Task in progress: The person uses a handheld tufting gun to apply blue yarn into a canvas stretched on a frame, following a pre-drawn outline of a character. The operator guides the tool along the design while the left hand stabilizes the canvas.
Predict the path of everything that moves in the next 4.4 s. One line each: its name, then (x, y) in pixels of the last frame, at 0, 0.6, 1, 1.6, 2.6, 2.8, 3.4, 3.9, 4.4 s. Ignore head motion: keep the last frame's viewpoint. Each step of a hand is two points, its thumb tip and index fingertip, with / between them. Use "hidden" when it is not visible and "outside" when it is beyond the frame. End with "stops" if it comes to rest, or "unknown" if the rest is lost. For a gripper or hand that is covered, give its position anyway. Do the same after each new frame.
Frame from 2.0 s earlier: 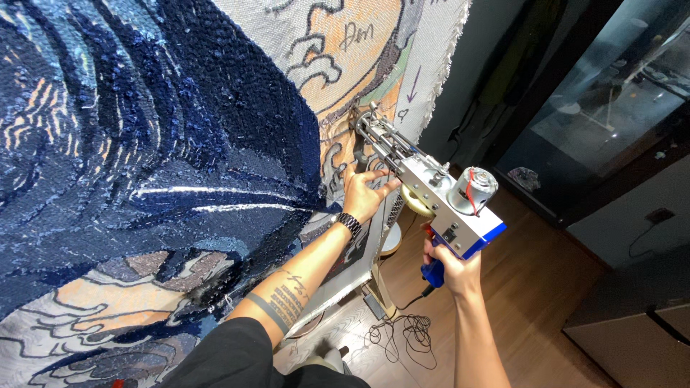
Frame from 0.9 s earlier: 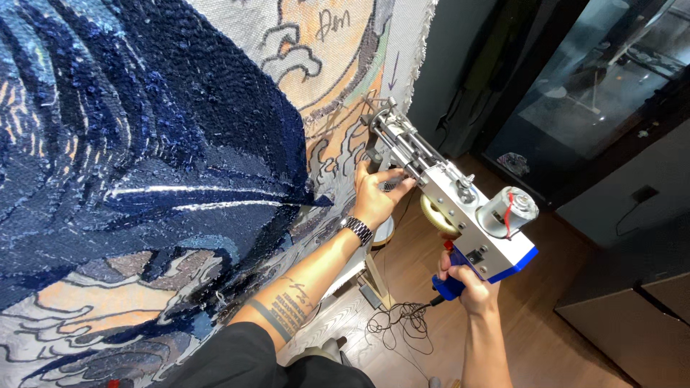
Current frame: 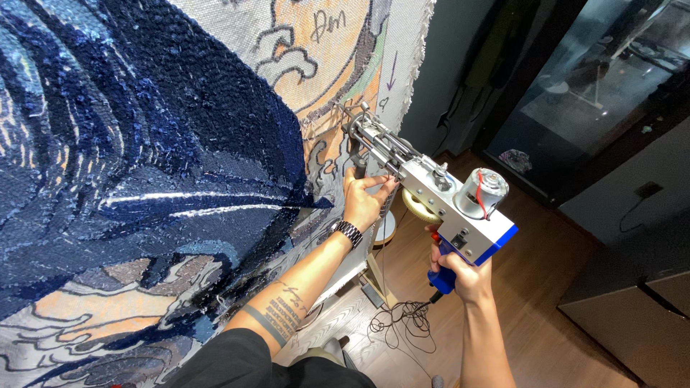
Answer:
silver and blue tufting gun: (437, 196) (418, 178) (420, 178) (460, 202) (451, 203) (447, 199) (435, 190) (419, 184) (427, 184)
left hand: (394, 184)/(388, 178) (381, 169)/(374, 160) (384, 167)/(378, 156) (412, 183)/(406, 176) (406, 189)/(402, 181) (404, 187)/(398, 180) (396, 179)/(390, 172) (383, 171)/(377, 159) (389, 167)/(382, 157)
right hand: (436, 260)/(435, 250) (418, 238)/(414, 230) (419, 239)/(419, 232) (457, 272)/(452, 265) (448, 273)/(445, 267) (446, 268)/(444, 262) (437, 253)/(433, 235) (419, 242)/(416, 238) (424, 241)/(420, 248)

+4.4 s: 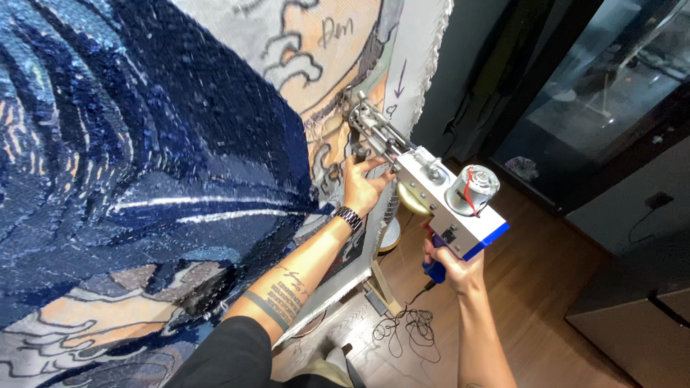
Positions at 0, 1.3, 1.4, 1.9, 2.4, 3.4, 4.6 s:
silver and blue tufting gun: (432, 191) (517, 222) (499, 214) (496, 214) (463, 208) (441, 198) (451, 200)
left hand: (394, 174)/(387, 163) (447, 183)/(445, 173) (435, 188)/(433, 179) (372, 143)/(373, 128) (350, 142)/(351, 115) (354, 154)/(344, 152) (346, 117)/(350, 105)
right hand: (430, 250)/(426, 256) (504, 298)/(485, 258) (492, 291)/(477, 254) (492, 288)/(481, 254) (461, 279)/(456, 266) (444, 260)/(437, 251) (452, 267)/(447, 258)

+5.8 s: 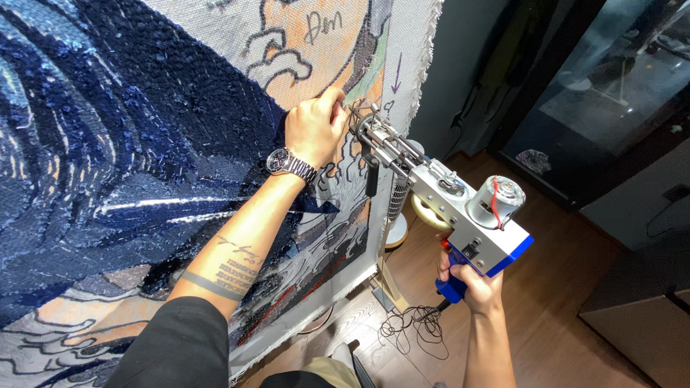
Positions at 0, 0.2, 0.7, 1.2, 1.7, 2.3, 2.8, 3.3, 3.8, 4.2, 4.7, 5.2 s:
silver and blue tufting gun: (447, 199) (451, 202) (452, 201) (447, 201) (453, 203) (442, 198) (442, 199) (440, 198) (443, 199) (441, 197) (434, 188) (425, 180)
left hand: (339, 106)/(342, 99) (341, 109)/(339, 97) (348, 119)/(345, 112) (345, 116)/(343, 113) (343, 109)/(345, 103) (338, 114)/(342, 99) (337, 116)/(341, 99) (336, 115)/(341, 98) (337, 115)/(341, 98) (336, 114)/(340, 98) (343, 135)/(334, 136) (354, 161)/(351, 172)
right hand: (447, 267)/(445, 257) (449, 271)/(448, 264) (450, 271)/(448, 259) (448, 271)/(443, 256) (452, 274)/(446, 257) (442, 267)/(439, 250) (443, 267)/(441, 251) (444, 266)/(439, 249) (444, 268)/(439, 252) (443, 266)/(438, 249) (437, 255)/(433, 234) (422, 236)/(417, 225)

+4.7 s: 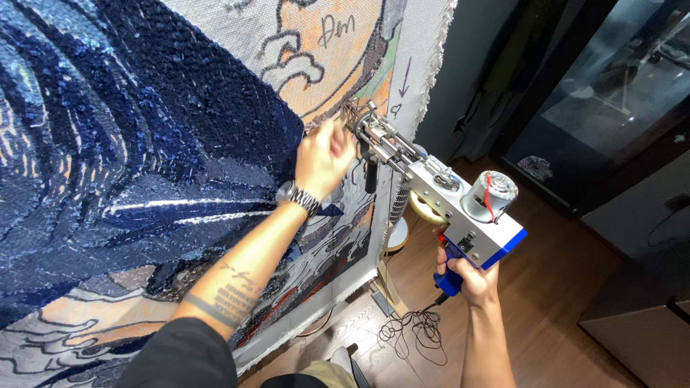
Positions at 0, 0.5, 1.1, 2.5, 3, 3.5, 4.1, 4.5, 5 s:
silver and blue tufting gun: (444, 195) (434, 186) (431, 187) (457, 208) (450, 200) (434, 184) (426, 181) (436, 191) (466, 216)
left hand: (353, 139)/(344, 140) (362, 165)/(359, 175) (352, 160)/(348, 172) (411, 194)/(406, 190) (408, 189)/(402, 184) (395, 175)/(389, 167) (391, 171)/(383, 159) (392, 172)/(387, 163) (416, 186)/(410, 182)
right hand: (445, 262)/(442, 241) (431, 243)/(427, 232) (429, 250)/(423, 232) (459, 280)/(456, 268) (453, 270)/(450, 252) (436, 244)/(432, 233) (427, 239)/(428, 248) (430, 251)/(430, 253) (459, 286)/(455, 283)

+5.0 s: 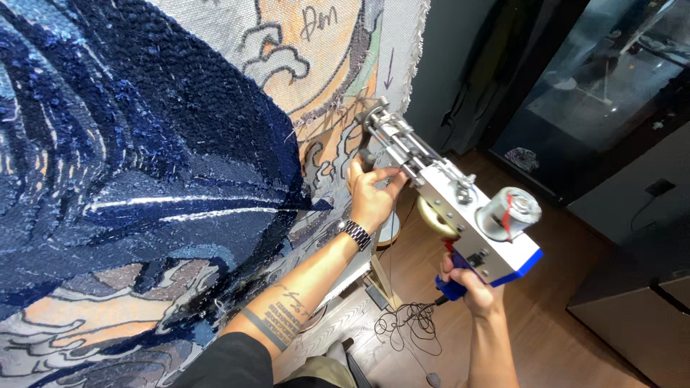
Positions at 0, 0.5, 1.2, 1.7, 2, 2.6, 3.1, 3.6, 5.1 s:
silver and blue tufting gun: (454, 205) (457, 205) (452, 192) (448, 191) (447, 190) (429, 180) (419, 176) (426, 173) (443, 186)
left hand: (404, 177)/(398, 174) (408, 181)/(403, 177) (404, 180)/(398, 173) (400, 179)/(394, 175) (399, 177)/(393, 173) (385, 167)/(379, 163) (377, 162)/(372, 159) (384, 159)/(378, 150) (397, 174)/(391, 170)
right hand: (448, 272)/(444, 270) (460, 272)/(451, 246) (455, 264)/(453, 253) (451, 262)/(450, 250) (451, 260)/(447, 249) (429, 243)/(428, 230) (417, 235)/(417, 231) (423, 233)/(422, 230) (447, 248)/(443, 240)

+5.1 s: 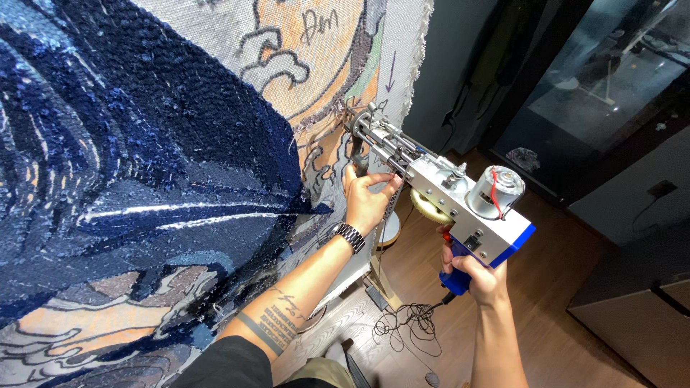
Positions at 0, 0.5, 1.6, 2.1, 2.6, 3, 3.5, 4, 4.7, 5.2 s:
silver and blue tufting gun: (446, 195) (428, 180) (460, 202) (455, 198) (449, 191) (429, 182) (427, 180) (432, 180) (438, 186) (427, 177)
left hand: (399, 181)/(393, 177) (384, 169)/(380, 163) (405, 176)/(399, 172) (401, 179)/(395, 177) (397, 176)/(390, 175) (384, 167)/(379, 162) (385, 164)/(379, 154) (388, 163)/(380, 152) (392, 164)/(379, 154) (382, 160)/(376, 149)
right hand: (450, 260)/(447, 251) (430, 238)/(426, 227) (464, 271)/(455, 265) (460, 268)/(454, 256) (451, 257)/(446, 241) (429, 240)/(427, 228) (428, 238)/(426, 242) (432, 239)/(430, 245) (439, 251)/(438, 246) (430, 242)/(426, 235)

